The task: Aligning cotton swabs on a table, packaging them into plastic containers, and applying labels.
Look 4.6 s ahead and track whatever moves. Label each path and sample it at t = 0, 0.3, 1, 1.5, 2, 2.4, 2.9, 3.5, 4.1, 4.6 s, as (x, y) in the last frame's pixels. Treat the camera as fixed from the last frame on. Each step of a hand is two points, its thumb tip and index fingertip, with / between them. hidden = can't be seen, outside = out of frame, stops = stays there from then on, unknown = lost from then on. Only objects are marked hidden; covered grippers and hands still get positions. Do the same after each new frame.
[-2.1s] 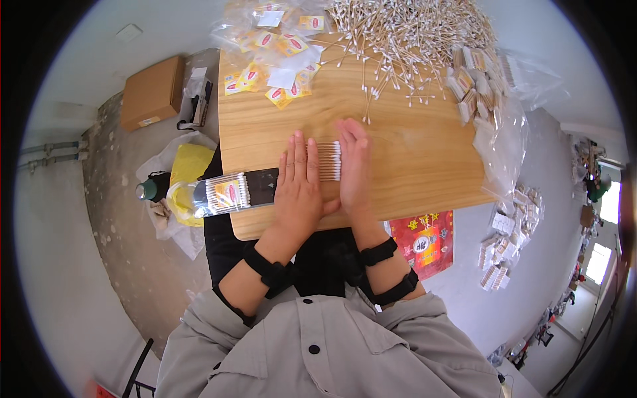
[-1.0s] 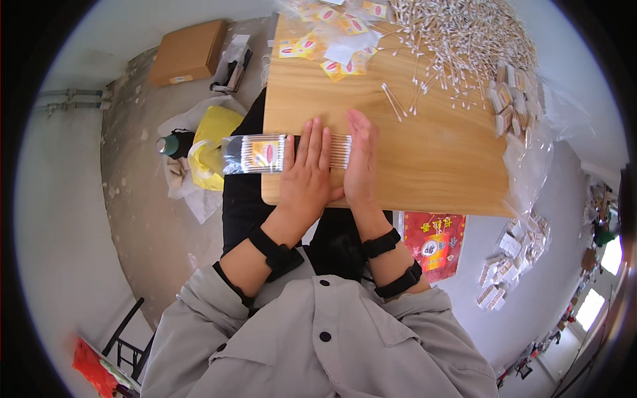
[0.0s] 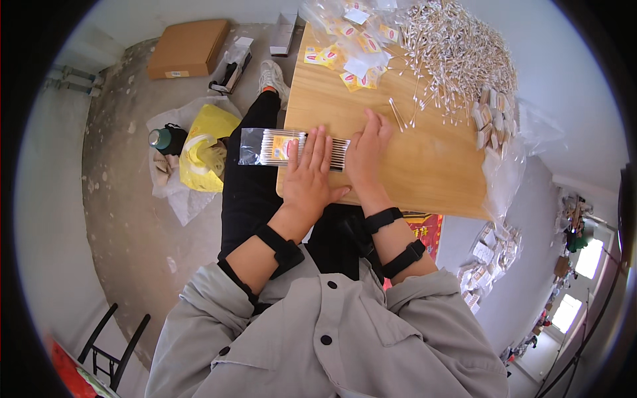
clear swab bag with yellow label: (271, 147) (271, 147) (275, 149) (280, 151) (276, 151) (278, 149) (278, 149) (283, 152) (284, 155) (265, 153)
row of cotton swabs: (333, 153) (327, 154) (322, 152) (325, 154) (323, 153) (321, 152) (312, 151) (312, 153) (292, 151) hidden
left hand: (346, 189)/(327, 137) (342, 192)/(325, 139) (267, 139)/(238, 119) (265, 128)/(267, 136) (257, 130)/(265, 136) (258, 129)/(267, 137) (259, 128)/(265, 133) (256, 127)/(268, 138) (265, 133)/(270, 144) (232, 137)/(233, 136)
right hand: (358, 132)/(365, 109) (351, 131)/(357, 111) (349, 126)/(355, 108) (355, 133)/(356, 109) (351, 130)/(354, 110) (347, 127)/(353, 110) (331, 124)/(337, 106) (353, 138)/(348, 124) (315, 136)/(317, 120) (363, 127)/(379, 116)

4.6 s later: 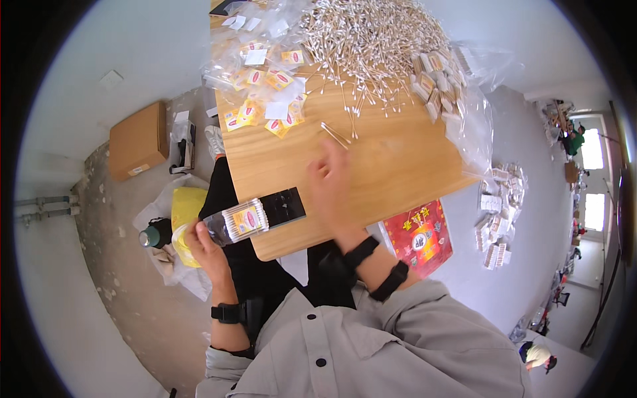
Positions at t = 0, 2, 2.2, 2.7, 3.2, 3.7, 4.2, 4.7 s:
single cotton swab: hidden hidden hidden hidden hidden (317, 145) (317, 145) (315, 131)
left hand: (203, 224)/(204, 220) (341, 212)/(332, 176) (343, 209)/(333, 174) (343, 208)/(326, 175) (343, 205)/(317, 170) stops
right hand: (308, 164)/(318, 146) (300, 155)/(303, 146) (304, 137)/(306, 136) (322, 165)/(320, 153) (333, 163)/(333, 158) (326, 154)/(328, 150) (320, 135)/(325, 132) (323, 138)/(325, 134)

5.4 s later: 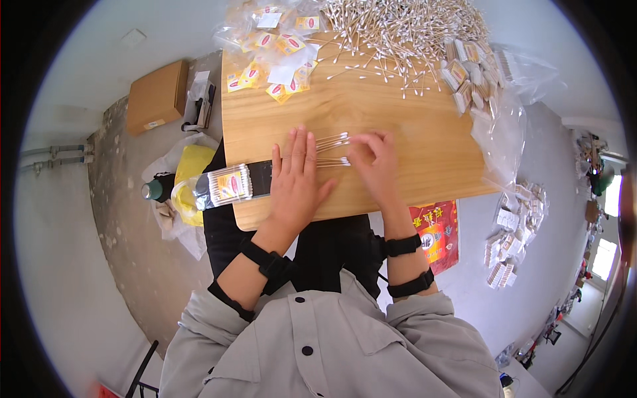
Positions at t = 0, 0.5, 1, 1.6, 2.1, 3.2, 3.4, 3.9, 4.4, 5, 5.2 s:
row of cotton swabs: (327, 152) (332, 157) (325, 156) (325, 158) (325, 167) (322, 162) stops
single cotton swab: hidden hidden hidden hidden hidden (373, 79) (373, 79) (388, 72) (343, 112) hidden hidden
left hand: (330, 180)/(310, 133) (339, 189)/(318, 140) (335, 179)/(303, 137) (334, 190)/(310, 144) (338, 196)/(318, 151) (336, 194)/(313, 148) (338, 196)/(312, 148) unknown
right hand: (351, 149)/(355, 138) (353, 150)/(357, 143) (366, 139)/(355, 121) (362, 138)/(348, 125) (344, 81)/(347, 72) (336, 126)/(330, 122) (349, 131)/(334, 119) (361, 85)/(366, 78) (358, 121)/(358, 118) (335, 139)/(335, 122) (336, 150)/(336, 141)

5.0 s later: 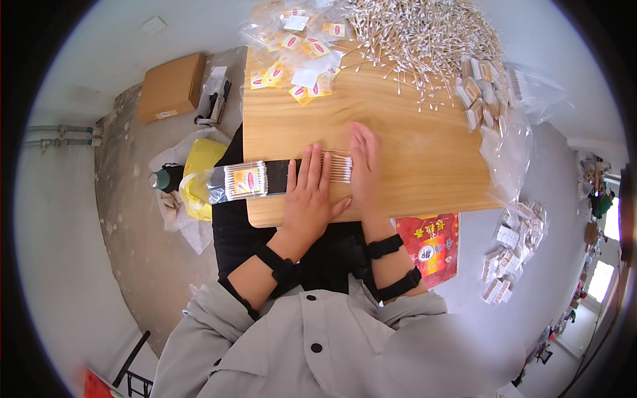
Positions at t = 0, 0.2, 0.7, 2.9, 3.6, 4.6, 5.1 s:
row of cotton swabs: (335, 167) (333, 169) (334, 169) (292, 174) (284, 177) stops
left hand: (346, 200)/(325, 153) (344, 200)/(324, 154) (346, 200)/(325, 155) (314, 209)/(285, 161) (229, 171)/(207, 159) (243, 187)/(214, 161) (223, 167)/(235, 172)
right hand: (350, 145)/(351, 128) (350, 156)/(351, 147) (345, 149)/(349, 143) (308, 146)/(310, 123) (302, 147)/(303, 128) (308, 145)/(306, 124) (310, 147)/(306, 127)

